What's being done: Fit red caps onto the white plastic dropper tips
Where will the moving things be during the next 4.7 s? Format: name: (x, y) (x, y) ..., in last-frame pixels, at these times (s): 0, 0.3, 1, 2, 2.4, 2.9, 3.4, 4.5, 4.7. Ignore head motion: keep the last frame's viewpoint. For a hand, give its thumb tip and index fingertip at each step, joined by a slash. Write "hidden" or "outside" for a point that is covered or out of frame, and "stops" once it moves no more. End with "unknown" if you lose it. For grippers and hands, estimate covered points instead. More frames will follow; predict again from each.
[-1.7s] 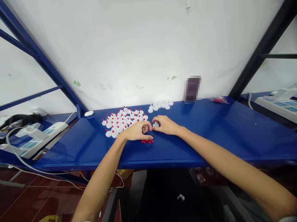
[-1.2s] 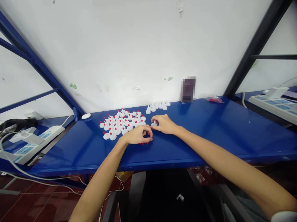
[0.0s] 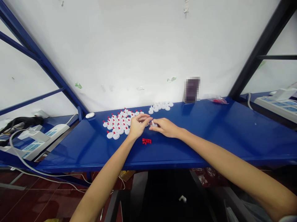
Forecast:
left hand: (152, 119)/(150, 117) (153, 119)/(152, 119) (152, 124)/(154, 118) (150, 124)/(151, 117) (149, 122)/(152, 116) (150, 121)/(153, 114) (151, 125)/(152, 118) stops
right hand: (149, 128)/(153, 129) (149, 128)/(152, 128) (152, 121)/(155, 127) (153, 127)/(152, 124) (152, 125)/(150, 118) (152, 124)/(151, 117) (154, 126)/(149, 120) (153, 126)/(152, 125) (153, 126)/(154, 129)

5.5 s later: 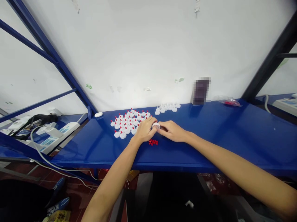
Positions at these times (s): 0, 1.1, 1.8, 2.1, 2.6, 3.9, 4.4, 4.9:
white plastic dropper tip: (156, 125) (157, 126) (158, 127) (159, 127) (153, 120) (152, 123) stops
left hand: (157, 126)/(157, 125) (158, 125)/(155, 127) (159, 129)/(156, 127) (158, 125)/(157, 125) (156, 126)/(152, 129) (159, 140)/(157, 140) stops
right hand: (157, 130)/(162, 133) (157, 130)/(161, 133) (158, 130)/(163, 133) (161, 128)/(162, 130) (172, 118)/(172, 111) (167, 122)/(161, 120) stops

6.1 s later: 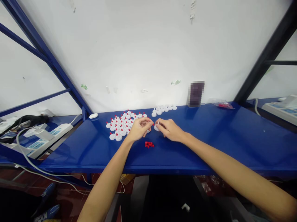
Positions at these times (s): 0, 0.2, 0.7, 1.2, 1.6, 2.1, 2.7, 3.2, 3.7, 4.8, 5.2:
left hand: (154, 123)/(152, 124) (154, 121)/(153, 123) (154, 121)/(153, 123) (155, 122)/(154, 124) (154, 130)/(156, 122) (152, 128)/(153, 122) (151, 130)/(154, 125) (153, 132)/(152, 129) (157, 130)/(152, 131) stops
right hand: (157, 125)/(156, 128) (154, 129)/(153, 129) (155, 126)/(155, 129) (155, 127)/(157, 130) (155, 125)/(158, 131) (154, 129)/(154, 130) (155, 132)/(152, 120) (155, 134)/(151, 123) (155, 130)/(151, 126) (155, 130)/(155, 130) (156, 128)/(155, 130)

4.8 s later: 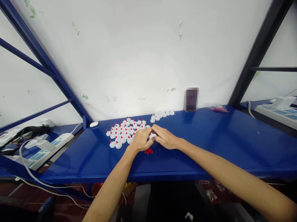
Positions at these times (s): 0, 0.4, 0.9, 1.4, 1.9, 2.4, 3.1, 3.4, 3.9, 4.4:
white plastic dropper tip: (153, 136) (153, 134) (150, 138) (143, 140) (143, 140) (143, 140) (141, 135) hidden hidden hidden
left hand: (154, 137)/(151, 137) (154, 136)/(150, 135) (150, 133)/(146, 138) (145, 133)/(140, 137) (148, 131)/(142, 137) (150, 135)/(143, 140) (144, 135)/(146, 134) (144, 132)/(146, 130) (146, 134)/(147, 128) (148, 133)/(148, 129)
right hand: (153, 137)/(153, 137) (154, 135)/(154, 137) (157, 132)/(153, 126) (152, 130)/(149, 124) (160, 128)/(157, 123) (161, 131)/(160, 128) (156, 142)/(153, 141) (154, 150)/(151, 149) stops

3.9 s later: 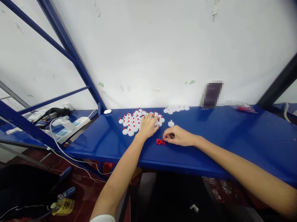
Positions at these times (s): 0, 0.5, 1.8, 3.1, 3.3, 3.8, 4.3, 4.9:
small red cap: hidden hidden (165, 138) (172, 119) stops
left hand: (158, 125)/(159, 120) (160, 125)/(161, 120) (160, 125)/(162, 121) (161, 124)/(162, 121) (161, 124)/(162, 122) (161, 124)/(163, 122) (161, 124)/(163, 122) (163, 126)/(165, 120)
right hand: (166, 141)/(164, 142) (165, 141)/(164, 142) (168, 140)/(167, 141) (173, 120)/(171, 120) (173, 121)/(170, 120) (171, 121)/(168, 121) (171, 123)/(168, 121) (169, 120)/(170, 118)

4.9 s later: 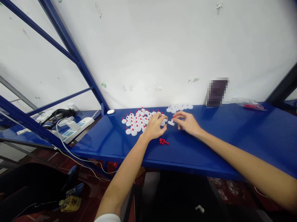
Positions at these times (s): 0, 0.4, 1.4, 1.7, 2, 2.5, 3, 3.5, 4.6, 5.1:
left hand: (166, 125)/(168, 119) (166, 124)/(168, 122) (168, 126)/(168, 117) (168, 125)/(168, 116) (168, 125)/(169, 117) (168, 126)/(169, 121) (167, 129)/(171, 118) (167, 126)/(171, 118) (172, 127)/(173, 123) (170, 128)/(173, 124)
right hand: (172, 119)/(174, 118) (171, 120)/(171, 119) (173, 126)/(167, 118) (173, 125)/(166, 116) (173, 125)/(167, 115) (172, 127)/(168, 121) (170, 128)/(167, 125) (170, 127)/(167, 124) (171, 127)/(172, 127) (172, 128)/(171, 127)

